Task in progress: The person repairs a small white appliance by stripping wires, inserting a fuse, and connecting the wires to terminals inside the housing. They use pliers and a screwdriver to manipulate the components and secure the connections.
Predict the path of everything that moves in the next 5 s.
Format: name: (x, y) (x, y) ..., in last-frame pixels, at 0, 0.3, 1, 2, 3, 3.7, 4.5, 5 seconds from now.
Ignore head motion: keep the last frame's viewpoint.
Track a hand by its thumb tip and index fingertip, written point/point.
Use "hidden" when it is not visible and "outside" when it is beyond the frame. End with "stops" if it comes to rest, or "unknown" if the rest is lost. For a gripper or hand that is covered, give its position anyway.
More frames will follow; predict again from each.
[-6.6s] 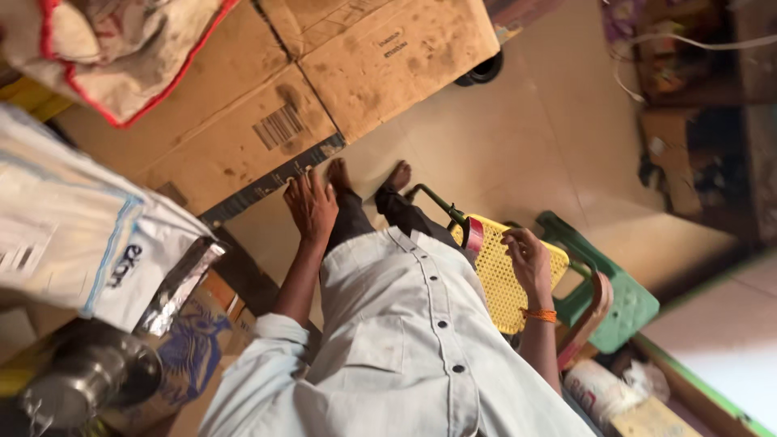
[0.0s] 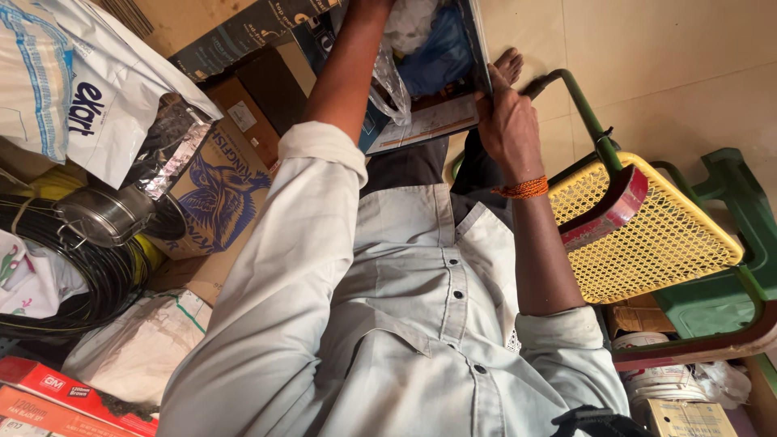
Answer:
right hand: (482, 93)/(491, 65) (482, 82)/(490, 56) outside unknown

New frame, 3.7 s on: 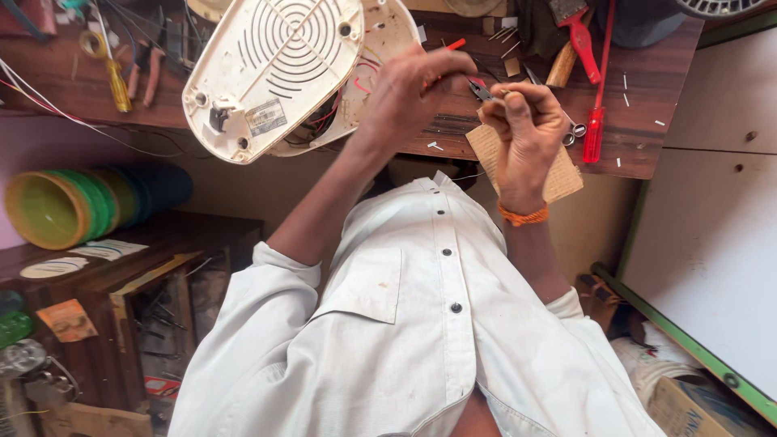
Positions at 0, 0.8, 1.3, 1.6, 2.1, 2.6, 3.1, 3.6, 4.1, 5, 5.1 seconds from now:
teal-handled pliers: (483, 93) (483, 93) (483, 93) (483, 93) (483, 93) (483, 93) (483, 93) (483, 93) (483, 93) (481, 120) (475, 126)
short red wire: (437, 81) (467, 96) (456, 90) (459, 90) (464, 103) (468, 101) (458, 115) (457, 106) (440, 99) (440, 63) (441, 62)
small brass terminal: hidden hidden hidden hidden (477, 105) (481, 101) (472, 115) (468, 103) (464, 87) (457, 59) (457, 58)
left hand: (469, 80)/(469, 65) (453, 89)/(445, 92) (444, 90)/(432, 92) (440, 100)/(443, 78) (452, 103)/(451, 88) (447, 112)/(454, 88) (437, 121)/(450, 104) (452, 108)/(454, 93) (451, 95)/(455, 100) (434, 66)/(448, 67) (435, 67)/(448, 67)
right hand: (519, 93)/(511, 89) (492, 98)/(493, 96) (478, 89)/(480, 89) (480, 91)/(484, 89) (488, 112)/(495, 100) (490, 98)/(492, 87) (482, 122)/(483, 107) (482, 101)/(482, 92) (520, 100)/(518, 85) (458, 148)/(466, 114) (450, 154)/(465, 113)

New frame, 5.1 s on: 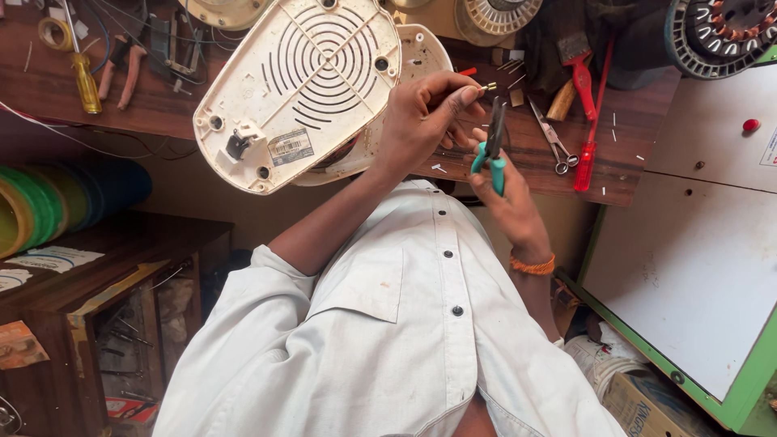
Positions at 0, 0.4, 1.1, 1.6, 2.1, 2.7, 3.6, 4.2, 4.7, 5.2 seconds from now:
teal-handled pliers: (494, 148) (511, 156) (483, 166) (482, 163) (482, 162) (485, 165) (487, 167) (482, 165) stops
short red wire: (474, 89) (475, 108) (474, 124) (470, 123) (470, 122) (473, 128) (474, 134) (475, 135) (473, 131) (468, 131)
small brass terminal: (489, 86) (492, 107) (490, 122) (486, 121) (486, 119) (488, 126) (491, 132) (492, 131) (489, 127) (484, 128)
left hand: (470, 93)/(478, 92) (474, 112)/(478, 104) (473, 127)/(479, 125) (470, 124)/(477, 124) (467, 123)/(475, 126) (467, 127)/(475, 133) (470, 132)/(477, 139) (471, 133)/(481, 139) (466, 131)/(476, 135) (460, 134)/(469, 129)
right hand: (471, 174)/(480, 134) (487, 179)/(501, 134) (464, 187)/(490, 141) (467, 182)/(493, 139) (468, 172)/(489, 142) (477, 171)/(494, 140) (459, 174)/(490, 169) (474, 165)/(488, 133) (477, 161)/(488, 133) (461, 165)/(481, 168)

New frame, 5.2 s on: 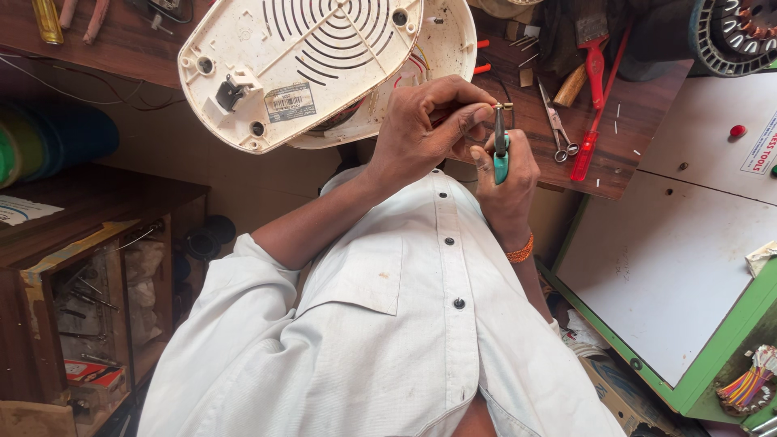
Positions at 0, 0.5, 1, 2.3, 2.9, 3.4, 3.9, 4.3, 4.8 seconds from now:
teal-handled pliers: (500, 146) (497, 144) (494, 146) (494, 139) (497, 143) (491, 129) (487, 117) (494, 127) (494, 127)
short red wire: (488, 108) (484, 104) (470, 103) (469, 105) (482, 108) (441, 53) (426, 65) (350, 78) (297, 74)
small brass terminal: (506, 106) (500, 103) (495, 98) (497, 99) (506, 104) (457, 45) (443, 57) (375, 58) (276, 60)
left hand: (480, 110)/(489, 105) (479, 112)/(484, 99) (480, 114)/(478, 98) (480, 116)/(481, 101) (486, 116)/(483, 107) (438, 54)/(446, 57) (422, 68)/(439, 66) (328, 62)/(346, 60) (280, 71)/(289, 61)
right hand: (469, 144)/(490, 149) (469, 148)/(485, 131) (475, 156)/(500, 111) (469, 150)/(493, 110) (468, 142)/(479, 142) (470, 140)/(492, 101) (483, 121)/(502, 106) (511, 120)/(509, 112) (523, 119)/(517, 113)

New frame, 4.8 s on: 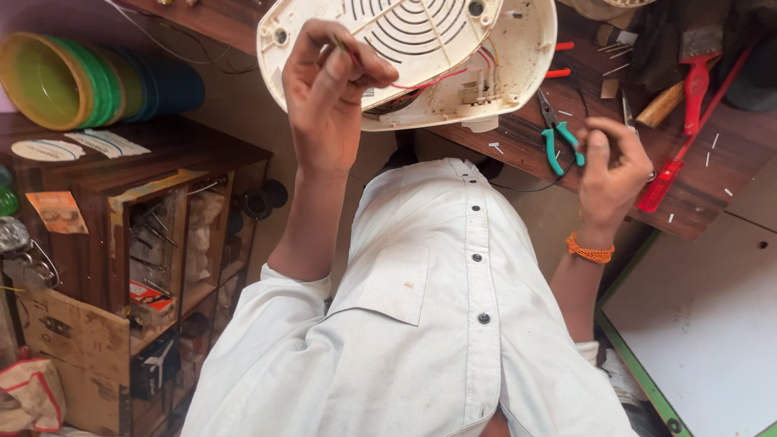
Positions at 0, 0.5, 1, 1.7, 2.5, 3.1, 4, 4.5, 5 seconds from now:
white vented appliance base cover: (382, 27) (382, 27) (382, 27) (382, 27) (382, 27) (383, 3) outside stops
short red wire: (354, 58) (397, 84) (394, 78) (391, 89) (437, 110) (520, 46) (406, 8) (407, 25) (406, 21)
small brass terminal: (336, 42) (368, 54) (382, 69) (403, 90) hidden hidden (398, 22) (398, 36) (398, 30)
left hand: (338, 54)/(349, 45) (367, 62)/(370, 34) (383, 81)/(381, 65) (382, 95)/(380, 80) (415, 130)/(418, 56) (290, 49)/(292, 34) (407, 68)/(377, 20) (420, 73)/(398, 30) (420, 76)/(394, 32)
right hand: (593, 131)/(587, 124) (469, 72)/(475, 61) (414, 91)/(419, 78) (405, 88)/(410, 76) (428, 109)/(442, 97) (536, 35)/(536, 16) (401, 5)/(396, 3) (415, 17)/(391, 10) (415, 15)/(390, 7)

